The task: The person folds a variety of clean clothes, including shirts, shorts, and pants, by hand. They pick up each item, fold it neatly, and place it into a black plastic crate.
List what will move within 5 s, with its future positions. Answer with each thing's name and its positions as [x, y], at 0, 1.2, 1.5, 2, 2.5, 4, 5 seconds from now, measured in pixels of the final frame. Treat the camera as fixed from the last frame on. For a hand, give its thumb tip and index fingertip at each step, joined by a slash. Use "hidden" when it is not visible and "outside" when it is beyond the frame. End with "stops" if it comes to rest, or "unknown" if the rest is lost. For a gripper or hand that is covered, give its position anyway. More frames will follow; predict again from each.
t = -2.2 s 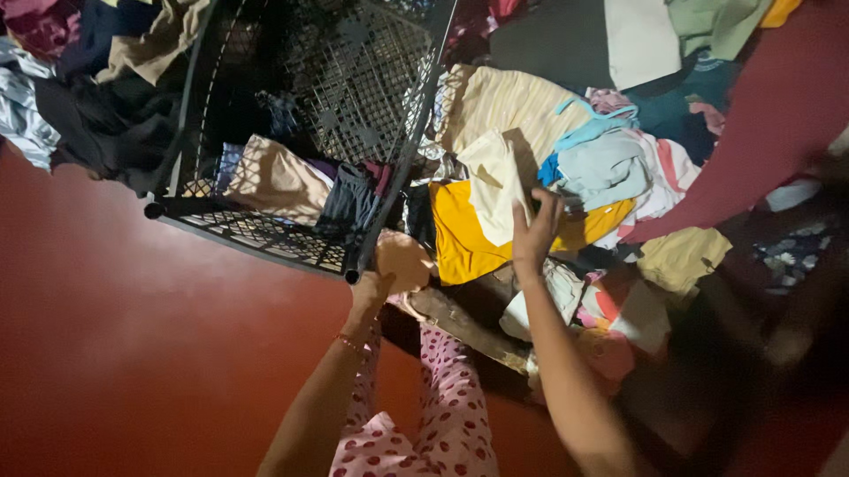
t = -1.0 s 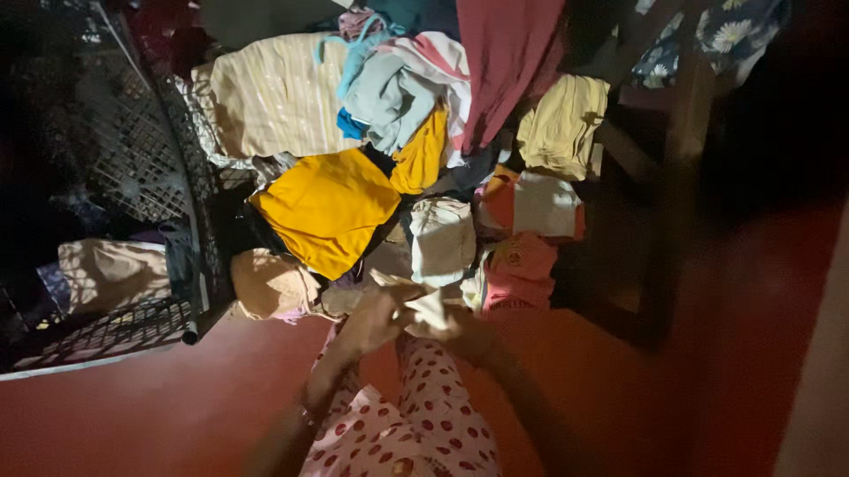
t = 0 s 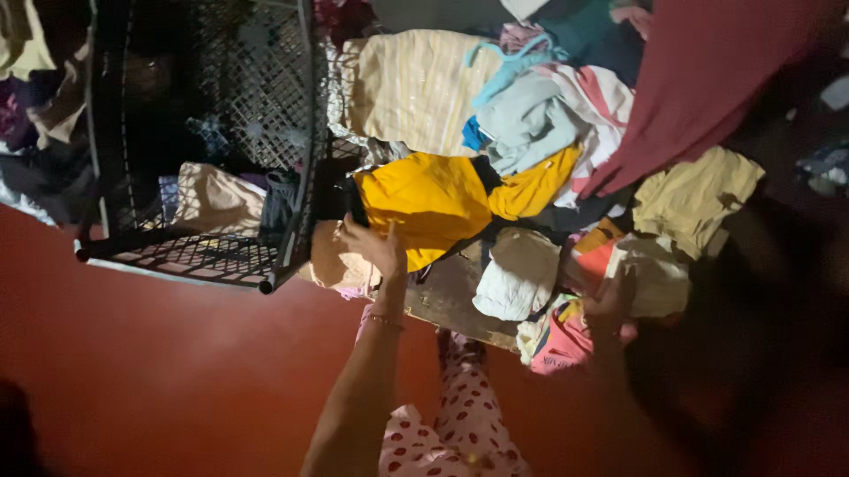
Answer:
folded yellow shorts: [422, 205] [513, 250] [518, 257] [491, 260] [456, 328] [465, 237] [465, 237]
light gray garment: hidden [449, 278] [457, 282] [454, 279] [388, 312] [475, 309] [494, 320]
left hand: [397, 224]/[353, 209] [471, 331]/[499, 300] [507, 342]/[514, 307] [445, 286]/[431, 263] [372, 316]/[381, 323] [435, 311]/[441, 304] [446, 320]/[448, 318]
right hand: [584, 281]/[624, 257] [518, 287]/[499, 288] [531, 293]/[511, 292] [484, 285]/[468, 282] [484, 335]/[466, 312] [477, 336]/[483, 315] [515, 345]/[517, 323]

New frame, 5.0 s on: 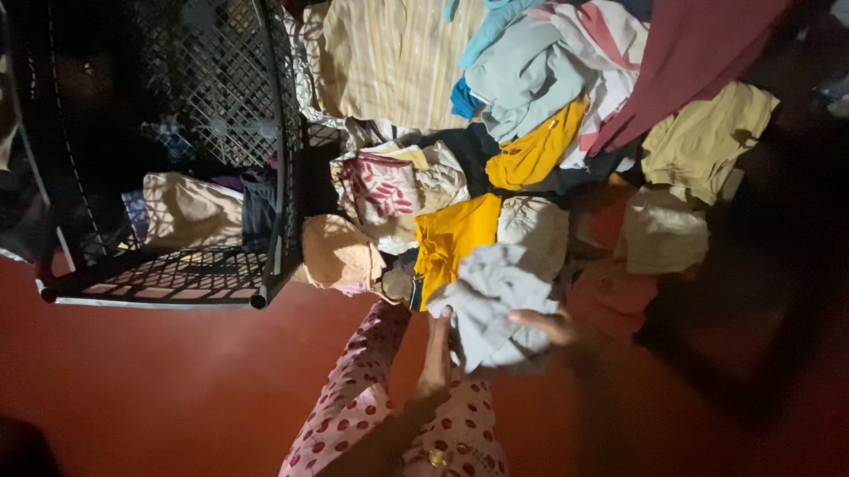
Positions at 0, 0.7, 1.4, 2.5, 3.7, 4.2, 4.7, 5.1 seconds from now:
light gray garment: [494, 305] [445, 256] [399, 224] stops
cloth with red print and yellow stripes: [385, 186] [385, 186] [390, 201] [418, 271] [476, 276] [490, 264] [428, 280] [306, 262]
folded beige garment: [438, 179] [438, 179] [438, 179] [468, 242] [510, 306] [530, 278] [508, 286] [532, 266]
left hand: [443, 314]/[445, 310] [410, 251]/[393, 222] [383, 204]/[378, 180] [403, 271]/[400, 241] [466, 289]/[473, 283] [505, 306]/[482, 251] [408, 293]/[419, 285] [323, 287]/[293, 263]
right hand: [520, 327]/[517, 303] [466, 268]/[471, 255] [450, 224]/[459, 204] [486, 243]/[496, 220] [522, 285]/[522, 263] [476, 290]/[490, 264] [498, 295]/[500, 271] [488, 277]/[505, 254]

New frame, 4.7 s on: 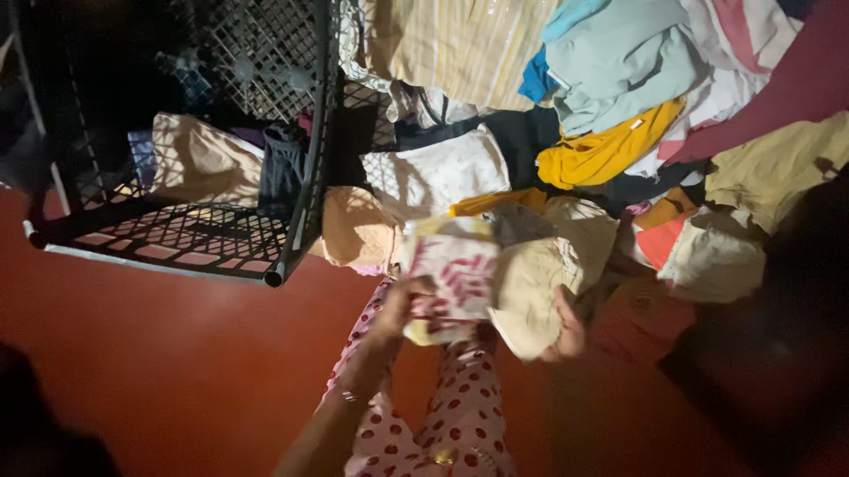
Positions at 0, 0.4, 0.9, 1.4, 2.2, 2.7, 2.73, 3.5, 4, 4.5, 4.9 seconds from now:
light gray garment: [511, 225] [511, 225] [511, 225] [511, 225] [511, 225] hidden hidden hidden [629, 294] [528, 258] [519, 250]
cloth with red print and yellow stripes: [451, 281] [327, 244] [327, 239] [369, 213] [362, 238] stops
folded beige garment: [531, 297] [564, 281] [481, 276] [489, 280] [489, 280] hidden hidden hidden hidden hidden hidden
folded white garment: [438, 174] [438, 174] [438, 174] [453, 171] [571, 242] [501, 273] [500, 276] [501, 259] [640, 302] [577, 258] [576, 259]
folded black shorts: [515, 139] [515, 139] [515, 139] [515, 139] [515, 139] [515, 139] [515, 139] [515, 139] [515, 139] [515, 139] [458, 154]
left hand: [430, 293]/[440, 284] [342, 275]/[314, 245] [336, 258]/[313, 249] [400, 243]/[379, 209] [447, 244]/[457, 235] [454, 268]/[462, 274] [460, 278]/[463, 278] [498, 268]/[479, 245] [578, 340]/[585, 310] [437, 202]/[413, 180] [437, 174]/[394, 157]
right hand: [519, 305]/[523, 280] [513, 286]/[535, 264] [484, 248]/[490, 232] [488, 198]/[504, 165] [600, 288]/[610, 281] [499, 358]/[492, 339] [499, 350]/[492, 330] [448, 295]/[495, 256] [538, 308]/[607, 277] [504, 281]/[569, 240] [495, 288]/[558, 241]

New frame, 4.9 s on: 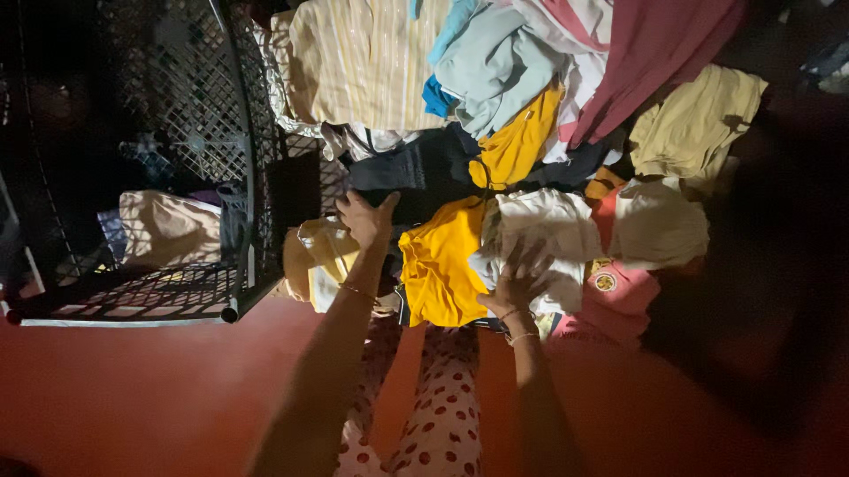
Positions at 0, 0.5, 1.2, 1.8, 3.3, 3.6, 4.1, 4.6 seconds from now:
folded black shorts: [411, 176] [434, 168] [460, 271] [439, 270] [453, 305] stops
yellow T-shirt: [517, 143] [517, 143] [517, 143] [517, 143] [507, 251] [505, 268] [539, 270] hidden
left hand: [396, 198]/[355, 191] [406, 198]/[397, 195] [463, 264]/[464, 219] [452, 320]/[458, 271] [499, 292]/[541, 219] [199, 85]/[198, 63] [234, 72]/[253, 58] unknown
right hand: [475, 295]/[521, 238] [470, 288]/[526, 240] [502, 260]/[531, 239] [499, 265]/[517, 235] [696, 434]/outside outside outside unknown

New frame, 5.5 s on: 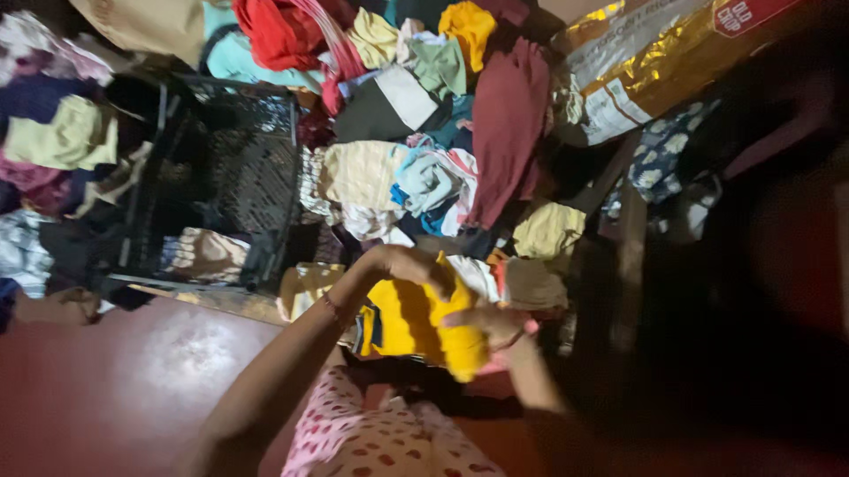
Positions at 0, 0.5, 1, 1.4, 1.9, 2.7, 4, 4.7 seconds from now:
yellow T-shirt: [424, 318] [442, 270] [463, 300] [454, 307] stops
pale blue pants: [427, 180] [427, 180] [427, 180] [427, 180] [435, 179] [571, 132] [410, 251] [460, 214]
left hand: [445, 301]/[453, 302] [448, 302]/[457, 286] [399, 399]/[417, 351] [406, 364]/[405, 347] [366, 320]/[365, 305] [486, 176]/[479, 112] [342, 272]/[360, 262] [274, 219]/[279, 216]
right hand: [447, 325]/[434, 300] [467, 292]/[451, 265] [481, 349]/[453, 320] [442, 258]/[442, 259] [451, 135]/[449, 148] [699, 31]/[697, 11] [499, 251]/[480, 250] [566, 182]/[572, 184]

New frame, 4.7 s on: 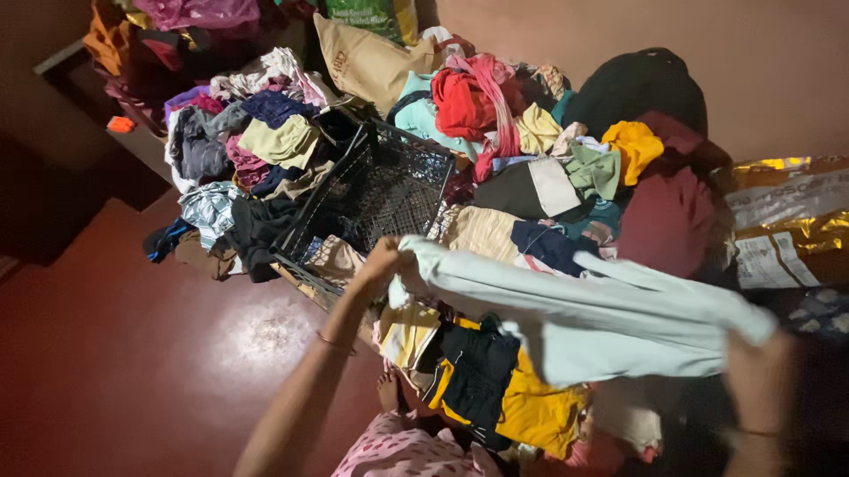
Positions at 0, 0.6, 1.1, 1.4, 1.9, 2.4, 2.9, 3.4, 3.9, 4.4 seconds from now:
pale blue pants: [577, 315] [535, 306] [490, 296] [511, 290] [586, 307] [544, 235] [551, 283] [576, 316] [563, 247] [532, 277]
left hand: [417, 257]/[422, 256] [392, 215]/[400, 224] [348, 212]/[353, 217] [366, 224]/[369, 216] [341, 187]/[347, 174] [530, 277]/[500, 214] [507, 254]/[517, 212] [465, 250]/[478, 242] [581, 290]/[571, 273] [544, 280]/[555, 197]
right hand: [715, 329]/[722, 333] [691, 312]/[686, 313] [662, 333]/[654, 322] [693, 328]/[682, 326] outside [591, 290]/[616, 256] [625, 272]/[620, 265] [705, 347]/[699, 307] [607, 275]/[632, 247] [573, 284]/[581, 253]

